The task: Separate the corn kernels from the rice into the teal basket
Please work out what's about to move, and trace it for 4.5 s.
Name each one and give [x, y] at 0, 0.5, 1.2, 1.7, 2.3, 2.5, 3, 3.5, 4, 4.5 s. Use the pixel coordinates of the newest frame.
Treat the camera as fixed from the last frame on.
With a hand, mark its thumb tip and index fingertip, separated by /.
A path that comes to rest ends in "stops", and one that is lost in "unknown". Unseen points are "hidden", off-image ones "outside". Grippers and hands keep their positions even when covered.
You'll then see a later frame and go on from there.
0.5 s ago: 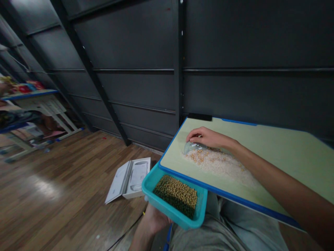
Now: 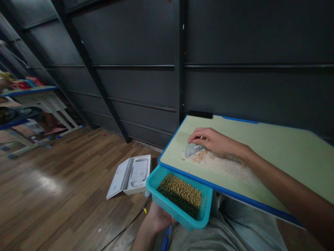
teal plastic basket: [180, 195] [180, 195] [171, 188] [175, 192] [178, 196] stops
clear plastic protractor: [195, 149] [197, 151] [171, 152] [185, 160] [188, 166] [188, 166] [196, 155] [197, 153] [193, 157] [190, 162]
loose yellow corn kernels: [198, 156] [198, 163] [195, 173] [195, 173] [194, 175] [195, 172] [197, 166] [199, 160] [195, 165] hidden
left hand: [170, 187]/[181, 192] [169, 186]/[183, 190] [161, 183]/[168, 188] [166, 187]/[173, 191] [168, 188]/[176, 196] [168, 188]/[179, 194] [169, 187]/[178, 193] [169, 188]/[176, 196] [168, 187]/[177, 193] [168, 186]/[178, 192]
right hand: [193, 140]/[189, 144] [199, 145]/[191, 146] [169, 146]/[164, 147] [187, 153]/[180, 152] [189, 158]/[182, 159] [189, 159]/[183, 159] [197, 150]/[191, 150] [199, 147]/[192, 147] [195, 151]/[188, 152] [192, 156]/[184, 156]

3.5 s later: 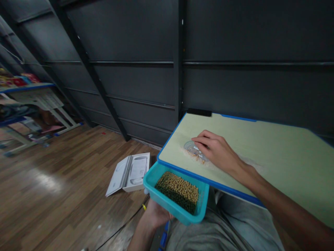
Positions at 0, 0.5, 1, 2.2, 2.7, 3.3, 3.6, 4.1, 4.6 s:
clear plastic protractor: [196, 150] [191, 154] [188, 159] [192, 154] [189, 157] [186, 160] [183, 161] [190, 164] [192, 155]
loose yellow corn kernels: [197, 158] [193, 162] hidden [194, 162] [192, 166] [189, 169] [189, 170] [198, 174] hidden
left hand: [167, 185]/[174, 192] [166, 184]/[176, 190] [167, 183]/[176, 188] [167, 187]/[172, 191] [166, 184]/[174, 191] [167, 185]/[174, 190] [167, 186]/[175, 189] [169, 186]/[180, 188] [169, 186]/[180, 189]
right hand: [197, 144]/[190, 144] [193, 148]/[187, 149] [190, 153]/[182, 153] [194, 149]/[187, 148] [190, 152]/[184, 151] [188, 154]/[181, 153] [185, 155]/[179, 155] [191, 157]/[184, 156] [192, 149]/[186, 150]

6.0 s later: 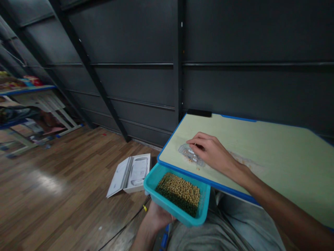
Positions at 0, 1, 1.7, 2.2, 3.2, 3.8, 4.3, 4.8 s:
clear plastic protractor: [191, 153] [197, 151] [195, 151] [190, 156] [184, 162] [185, 163] [196, 146] [193, 144]
loose yellow corn kernels: [192, 161] hidden [196, 159] [192, 163] [186, 170] [193, 161] [198, 154] [193, 153]
right hand: [192, 146]/[186, 145] [197, 146]/[192, 146] [195, 145]/[190, 147] [191, 149]/[185, 150] [185, 156]/[177, 156] [186, 157]/[178, 156] [198, 139]/[192, 139] [192, 137]/[188, 137]

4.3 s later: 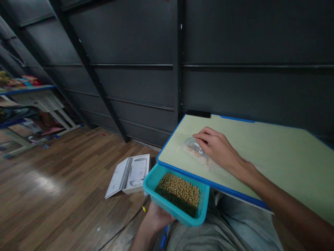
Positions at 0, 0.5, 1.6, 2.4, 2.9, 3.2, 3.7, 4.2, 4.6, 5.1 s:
clear plastic protractor: [195, 146] [192, 144] [183, 156] [197, 149] [194, 147] [190, 148] [183, 143] [177, 146] [173, 153] [176, 157]
loose yellow corn kernels: [197, 154] [192, 153] hidden [206, 162] [195, 156] [190, 156] [183, 157] [179, 160] [179, 160] [183, 163]
left hand: [169, 186]/[177, 191] [169, 189]/[176, 190] [167, 187]/[174, 189] [166, 186]/[174, 189] [164, 183]/[176, 186] [165, 183]/[175, 189] [163, 182]/[171, 189] [163, 183]/[170, 189] [163, 185]/[170, 189] [165, 185]/[173, 190]
right hand: [197, 140]/[191, 140] [191, 137]/[187, 137] [182, 148]/[175, 149] [197, 141]/[193, 144] [194, 139]/[189, 141] [190, 141]/[185, 143] [181, 136]/[176, 137] [175, 140]/[169, 140] [171, 145]/[164, 146] [175, 149]/[168, 150]

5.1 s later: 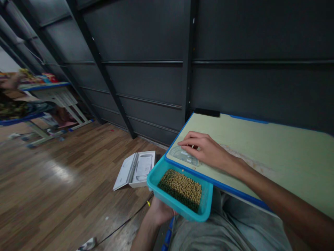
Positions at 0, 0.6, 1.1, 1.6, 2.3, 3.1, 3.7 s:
teal plastic basket: [180, 189] [181, 190] [183, 193] [182, 192] [183, 192] [184, 193] [195, 201]
clear plastic protractor: [185, 155] [195, 158] [203, 149] [202, 151] [200, 153] [194, 161] [217, 150]
loose yellow corn kernels: [192, 162] [198, 167] [206, 159] [216, 163] [208, 163] [213, 162] [217, 162]
left hand: [171, 182]/[179, 187] [171, 182]/[184, 185] [176, 188]/[185, 189] [174, 185]/[182, 190] [176, 186]/[184, 189] [177, 185]/[187, 188] [185, 191]/[194, 196]
right hand: [185, 148]/[177, 148] [195, 149]/[187, 148] [203, 141]/[198, 141] [201, 143]/[194, 143] [199, 144]/[193, 144] [193, 154]/[186, 152] [218, 142]/[210, 142]

